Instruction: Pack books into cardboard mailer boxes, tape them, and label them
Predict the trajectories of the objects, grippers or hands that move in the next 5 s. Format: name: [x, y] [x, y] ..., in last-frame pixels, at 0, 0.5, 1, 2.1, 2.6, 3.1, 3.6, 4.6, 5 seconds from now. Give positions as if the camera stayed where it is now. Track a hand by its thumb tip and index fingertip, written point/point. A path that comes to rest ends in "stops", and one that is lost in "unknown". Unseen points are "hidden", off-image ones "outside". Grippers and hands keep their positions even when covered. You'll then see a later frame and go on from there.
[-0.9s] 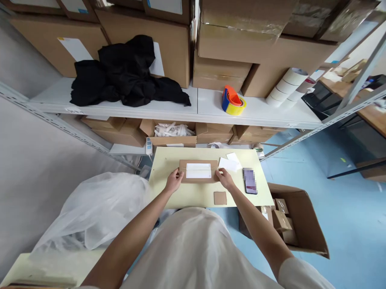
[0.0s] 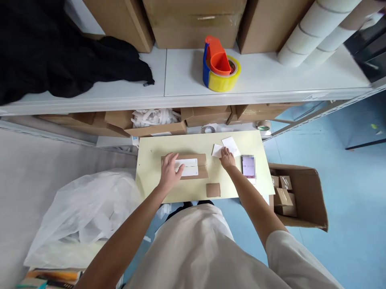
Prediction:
white shipping label: [220, 151] [222, 156] [224, 152] [211, 141] [209, 144] [212, 145] [212, 150] [140, 229] [85, 246]
white shipping label: hidden hidden hidden [224, 151] [224, 153] [225, 154] [222, 158] stops
left hand: [182, 165]/[179, 155] [211, 159]/[212, 154] [223, 157]/[223, 150] [211, 133]/[201, 120] [220, 143]/[219, 147] [217, 140]/[214, 142] [215, 143]/[216, 144] [140, 239]/[151, 225] [126, 251]/[133, 250]
right hand: [221, 158]/[220, 150] [225, 164]/[219, 162] [224, 156]/[227, 159] [225, 144]/[224, 145] [223, 145]/[221, 148] [225, 154]/[222, 146] [222, 150]/[222, 139] [160, 231]/[146, 232] [131, 255]/[123, 250]

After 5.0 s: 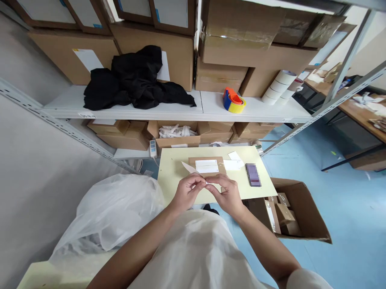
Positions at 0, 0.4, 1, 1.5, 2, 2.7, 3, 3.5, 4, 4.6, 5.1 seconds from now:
white shipping label: [191, 169] [187, 170] [217, 162] [227, 168] [213, 153] [217, 178] [209, 169] [207, 166] stops
left hand: [206, 183]/[206, 187] [198, 180]/[200, 184] [173, 143]/[172, 145] [173, 124]/[174, 125] [213, 168]/[214, 166] [205, 178]/[204, 182] [199, 169]/[197, 169] [196, 166]/[195, 165] [193, 164]/[189, 161] [203, 169]/[201, 159] [199, 167]/[191, 158]
right hand: [207, 186]/[203, 183] [202, 181]/[199, 181] [230, 165]/[230, 171] [237, 170]/[235, 174] [217, 163]/[213, 163] [231, 173]/[230, 177] [220, 167]/[221, 171] [216, 165]/[217, 166] [219, 164]/[222, 162] [213, 170]/[215, 159] [213, 173]/[215, 161]

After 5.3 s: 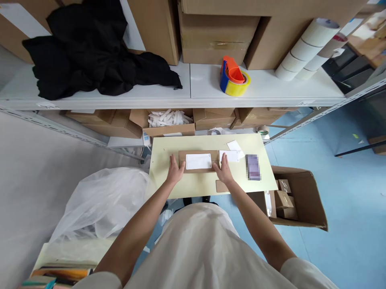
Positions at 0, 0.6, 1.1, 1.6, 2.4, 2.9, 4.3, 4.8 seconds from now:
small cardboard mailer box: [198, 161] [215, 170] [277, 202] [302, 202] [277, 203] stops
white shipping label: [198, 161] [215, 170] [274, 201] [300, 201] [278, 203] stops
left hand: [184, 161]/[173, 154] [196, 165]/[192, 154] [283, 193]/[280, 180] [316, 201]/[313, 186] [184, 204]/[184, 195] [128, 255]/[128, 246] outside outside
right hand: [214, 163]/[223, 153] [237, 180]/[238, 175] [316, 231]/[315, 227] [333, 234]/[340, 235] [213, 190]/[210, 185] [143, 226]/[143, 226] outside outside

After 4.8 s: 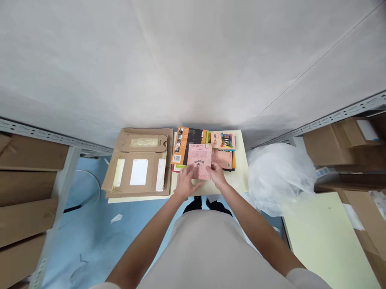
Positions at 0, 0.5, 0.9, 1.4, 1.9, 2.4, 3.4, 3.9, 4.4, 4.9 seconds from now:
pink illustrated book: [200, 161] [227, 171] [322, 239] outside outside outside outside outside outside outside
left hand: [201, 181]/[197, 168] [221, 188]/[218, 180] [286, 233]/[279, 220] [356, 287]/[342, 276] [368, 282]/[353, 275] outside/[370, 270] outside outside outside/[381, 273] outside
right hand: [207, 167]/[206, 165] [227, 180]/[236, 168] [329, 245]/[322, 235] outside outside outside outside outside outside outside

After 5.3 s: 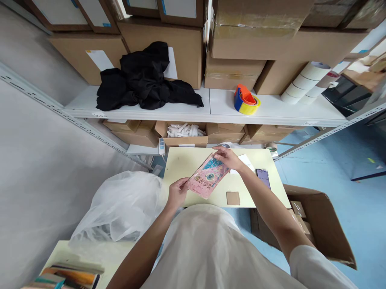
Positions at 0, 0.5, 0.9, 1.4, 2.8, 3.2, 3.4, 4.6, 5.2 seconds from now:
pink illustrated book: [209, 175] [206, 170] [203, 167] [194, 169] [178, 158] stops
orange and blue tape dispenser with yellow tape: [246, 100] [246, 100] [246, 100] [246, 100] [246, 100] [246, 100] [242, 101] [243, 180] [240, 186]
left hand: [191, 182]/[191, 180] [193, 185]/[192, 185] [191, 184]/[191, 183] [184, 175]/[183, 169] [190, 156]/[193, 153] [241, 107]/[233, 101] [245, 101]/[239, 98] [244, 188]/[241, 179] [243, 194]/[239, 187]
right hand: [215, 157]/[213, 152] [220, 153]/[221, 157] [217, 167]/[214, 158] [204, 172]/[205, 165] [213, 152]/[214, 148] [255, 101]/[259, 100] [249, 101]/[251, 101] [249, 189]/[253, 181] [246, 195]/[249, 187]

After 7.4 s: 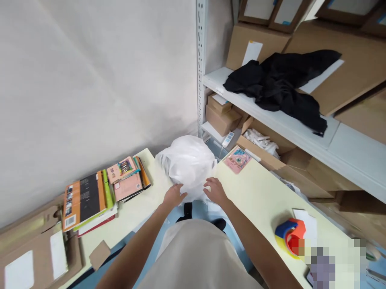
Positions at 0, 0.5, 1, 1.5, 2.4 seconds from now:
white foam wrapping sheet: hidden [185, 179] [187, 170] [246, 175] [242, 196]
left hand: [184, 193]/[183, 185] [185, 185]/[184, 176] [177, 167]/[181, 164] [216, 168]/[211, 168] [227, 170]/[229, 165]
right hand: [205, 188]/[203, 187] [192, 178]/[186, 178] [200, 163]/[196, 162] [286, 187]/[281, 185] [265, 226]/[270, 216]

